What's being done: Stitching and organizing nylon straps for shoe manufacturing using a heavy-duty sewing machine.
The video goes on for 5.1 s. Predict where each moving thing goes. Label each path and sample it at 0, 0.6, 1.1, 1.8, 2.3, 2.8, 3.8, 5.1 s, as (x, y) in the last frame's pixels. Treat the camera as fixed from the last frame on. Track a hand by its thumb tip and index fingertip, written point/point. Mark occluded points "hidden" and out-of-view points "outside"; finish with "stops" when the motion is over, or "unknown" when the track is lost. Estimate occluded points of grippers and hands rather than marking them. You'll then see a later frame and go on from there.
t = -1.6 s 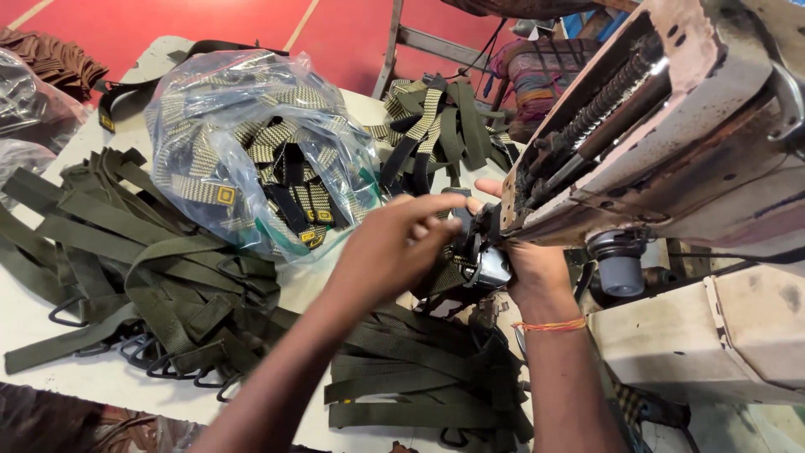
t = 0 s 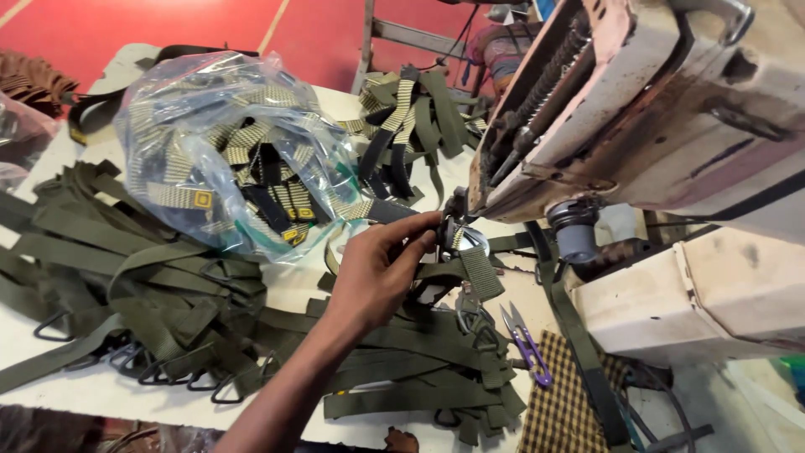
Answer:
joined green and striped strap: (434, 239) (402, 237) (392, 218) stops
yellow and black striped strap: hidden hidden hidden (254, 168) (274, 195) (227, 160) outside outside
left hand: (428, 241)/(444, 214) (391, 235)/(398, 217) (268, 195)/(281, 180) (237, 196)/(248, 179) (259, 209)/(257, 196) (209, 154)/(216, 150) outside/(162, 413) outside

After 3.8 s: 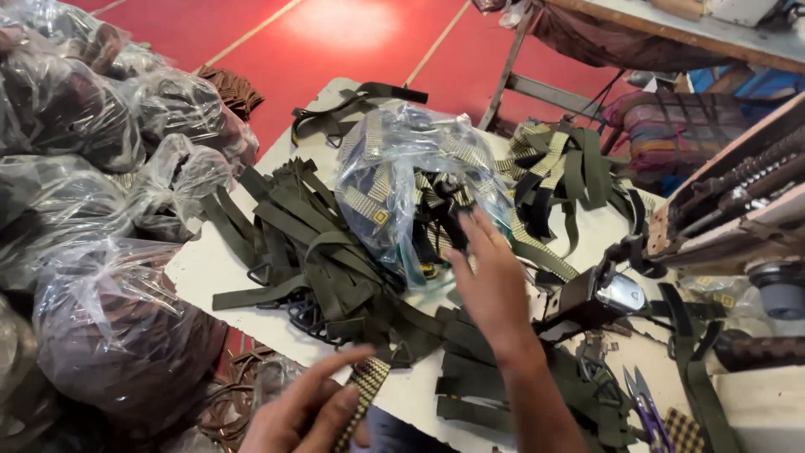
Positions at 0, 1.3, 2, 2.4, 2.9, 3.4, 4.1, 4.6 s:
yellow and black striped strap: (362, 388) (497, 451) (501, 414) (557, 437) outside outside outside outside
olive green nylon strap: (488, 414) (488, 414) (544, 412) outside outside outside outside outside
left hand: (352, 396)/(365, 352) outside (494, 407)/(487, 413) (554, 421)/(555, 424) (557, 447)/(550, 423) outside/(543, 451) outside outside
right hand: (450, 256)/(462, 218) outside (625, 422)/(640, 403) outside/(566, 428) outside/(547, 445) outside outside outside

